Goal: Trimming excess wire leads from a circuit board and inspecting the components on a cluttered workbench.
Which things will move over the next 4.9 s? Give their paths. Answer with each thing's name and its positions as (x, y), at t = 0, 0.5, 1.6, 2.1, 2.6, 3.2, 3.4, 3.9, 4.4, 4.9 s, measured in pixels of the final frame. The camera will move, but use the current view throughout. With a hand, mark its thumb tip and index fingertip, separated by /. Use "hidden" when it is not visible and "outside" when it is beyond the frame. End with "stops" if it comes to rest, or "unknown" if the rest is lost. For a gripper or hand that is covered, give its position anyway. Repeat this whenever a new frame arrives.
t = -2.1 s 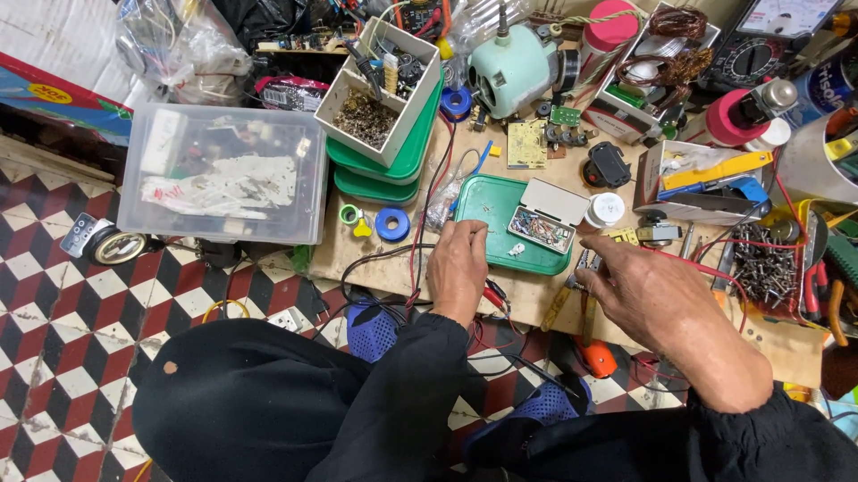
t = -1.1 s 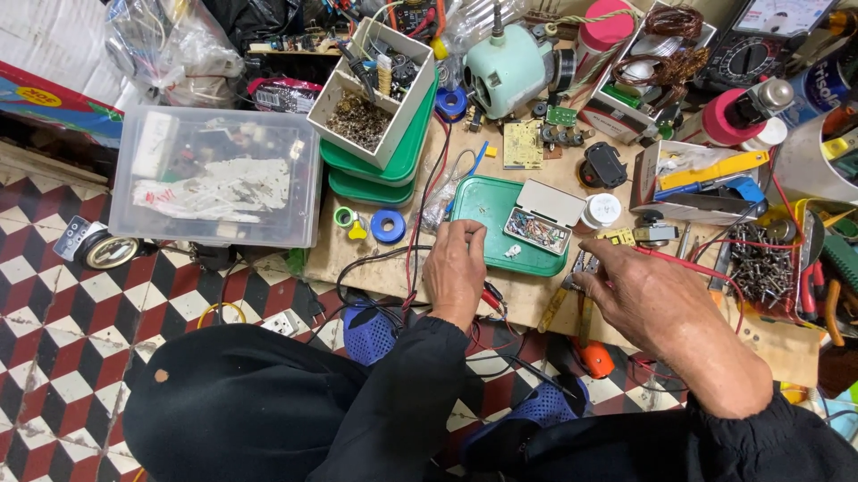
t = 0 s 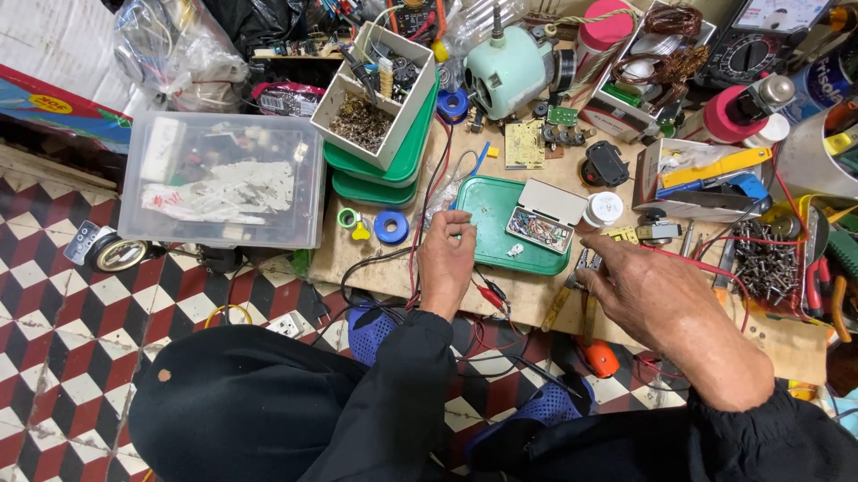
left hand: (471, 233)/(466, 219) (472, 235)/(466, 219) (473, 237)/(467, 220) (473, 237)/(470, 223) (472, 236)/(477, 224) (473, 237)/(480, 227) (479, 233)/(487, 226) (521, 260)/(506, 247) (508, 257)/(504, 253) (502, 256)/(499, 251)
right hand: (590, 277)/(588, 235) (590, 275)/(587, 233) (591, 276)/(587, 231) (591, 277)/(587, 232) (596, 275)/(591, 238) (599, 280)/(604, 250) (594, 279)/(593, 254) (570, 263)/(566, 248) (567, 255)/(561, 251) (566, 255)/(557, 240)

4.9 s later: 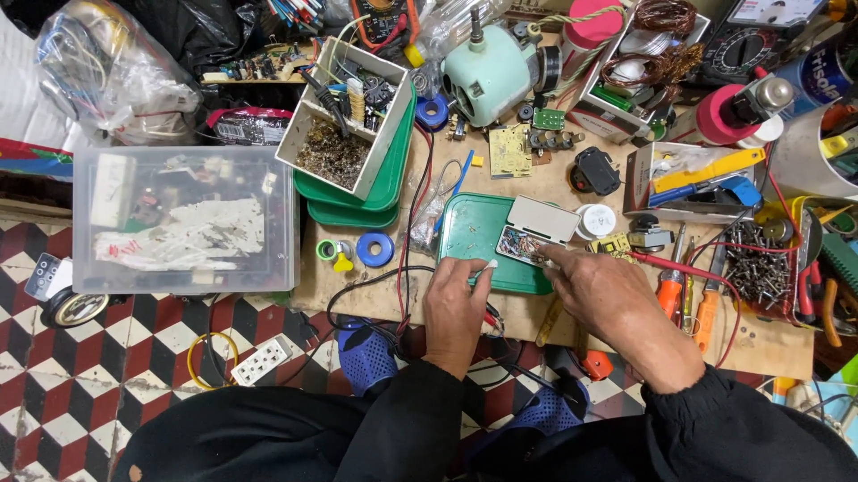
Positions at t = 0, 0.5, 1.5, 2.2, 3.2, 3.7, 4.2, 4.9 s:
left hand: (489, 273)/(485, 268) (365, 256)/(380, 262) (420, 297)/(444, 304) (445, 304)/(449, 293) (413, 306)/(414, 286) (411, 297)/(431, 300) (424, 295)/(424, 295) (434, 307)/(435, 287)
right hand: (555, 273)/(545, 254) (573, 260)/(564, 240) (765, 258)/(750, 267) (594, 281)/(594, 249) (575, 274)/(578, 250) (577, 283)/(568, 286) (523, 321)/(522, 314) (504, 341)/(521, 307)

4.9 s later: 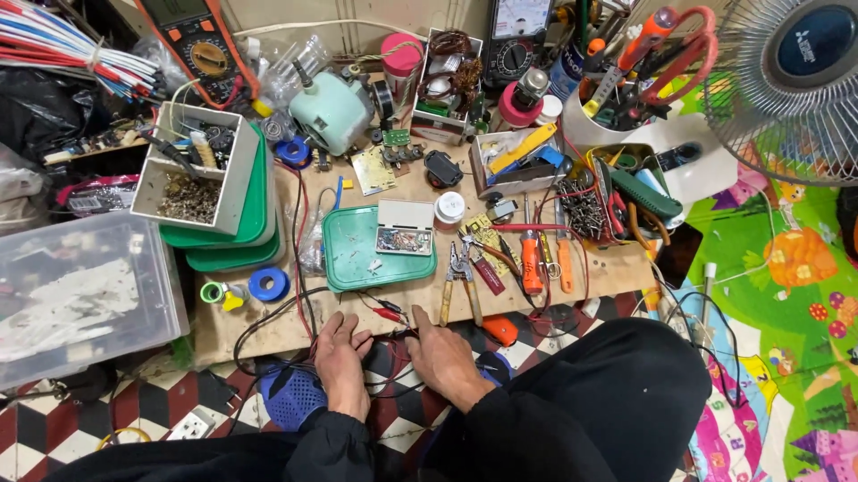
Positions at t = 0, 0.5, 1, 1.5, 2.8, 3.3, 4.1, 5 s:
small green circuit board with wires: hidden hidden hidden hidden (419, 373) (415, 355) (411, 337) (379, 329)
red and black alligator clip leads: (390, 312) (390, 312) (390, 312) (400, 329) (386, 324) (362, 310) (362, 310) hidden
left hand: (342, 331)/(342, 315) (346, 332)/(346, 316) (252, 369)/(253, 355) (309, 411)/(309, 392) (394, 367)/(396, 358) (350, 339)/(363, 340) (402, 359)/(387, 315) (383, 350)/(397, 346)
right hand: (413, 341)/(422, 307) (414, 345)/(428, 311) (417, 340)/(420, 312) (400, 341)/(414, 323) (406, 321)/(397, 313) (431, 317)/(409, 342) (427, 321)/(422, 310) (404, 328)/(402, 313)

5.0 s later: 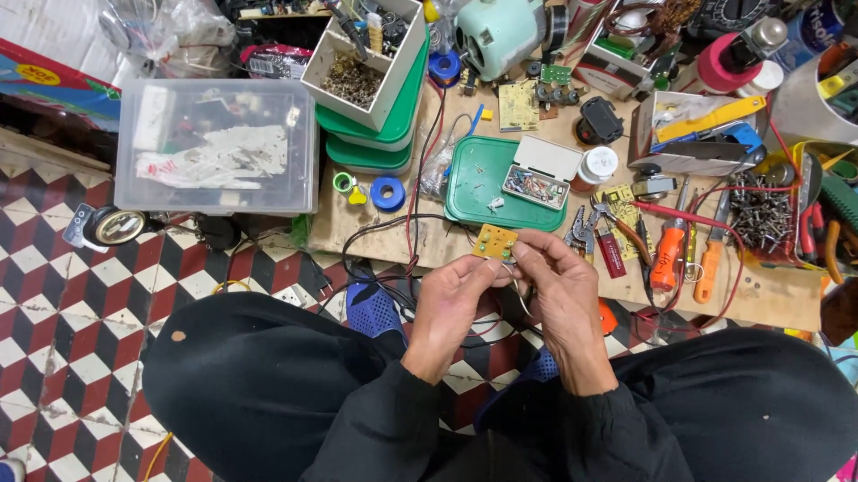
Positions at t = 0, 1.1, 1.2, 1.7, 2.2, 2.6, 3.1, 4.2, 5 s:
small green circuit board with wires: (495, 244) (491, 248) (491, 248) (491, 249) (505, 254) (508, 257) (507, 261) (502, 265) (502, 266)
left hand: (497, 263)/(509, 265) (488, 267)/(503, 274) (488, 266)/(503, 274) (488, 269)/(504, 274) (488, 271)/(495, 244) (495, 272)/(495, 239) (496, 273)/(495, 250) stops

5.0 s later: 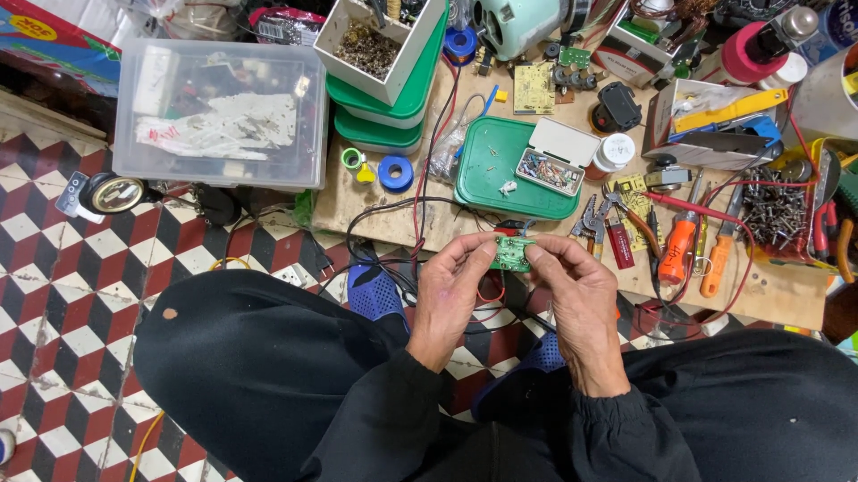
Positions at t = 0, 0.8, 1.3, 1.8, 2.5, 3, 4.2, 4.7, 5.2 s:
right hand: (533, 250)/(535, 241) (529, 251)/(530, 244) (528, 253)/(528, 247) (527, 255)/(528, 249) (522, 257)/(523, 251) stops

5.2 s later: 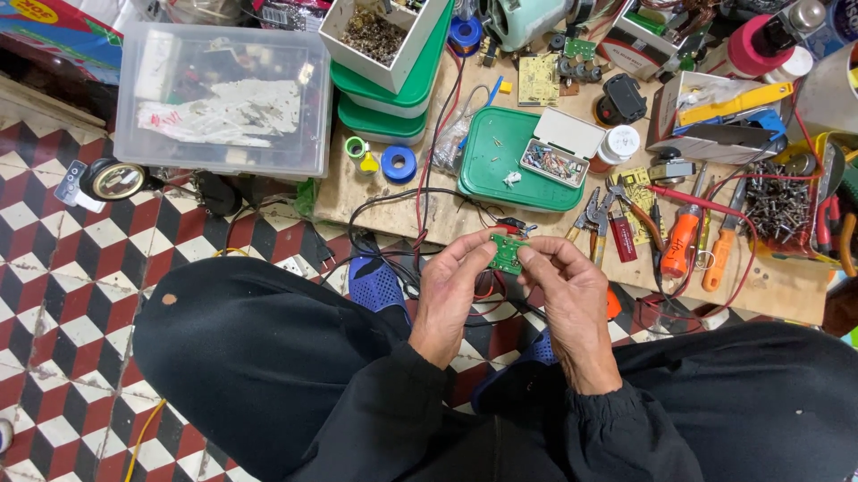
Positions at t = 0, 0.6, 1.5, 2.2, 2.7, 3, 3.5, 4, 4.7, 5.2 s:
small green circuit board with wires: (507, 253) (506, 253) (506, 252) (507, 253) (506, 252) (506, 252) (505, 252) (503, 254) (536, 225) (553, 218)
left hand: (488, 250)/(496, 231) (490, 250)/(496, 228) (491, 248)/(498, 225) (494, 248)/(498, 225) (491, 250)/(498, 227) (489, 250)/(497, 227) (491, 249)/(496, 230) (488, 247)/(492, 232) (519, 224)/(519, 209) (553, 169)/(559, 146)
right hand: (522, 251)/(526, 244) (523, 252)/(526, 247) (523, 253)/(525, 247) (524, 251)/(526, 247) (521, 254)/(524, 248) (521, 254)/(524, 248) (520, 253)/(523, 247) (518, 255)/(520, 248) (555, 232)/(550, 227) (569, 215)/(565, 214)

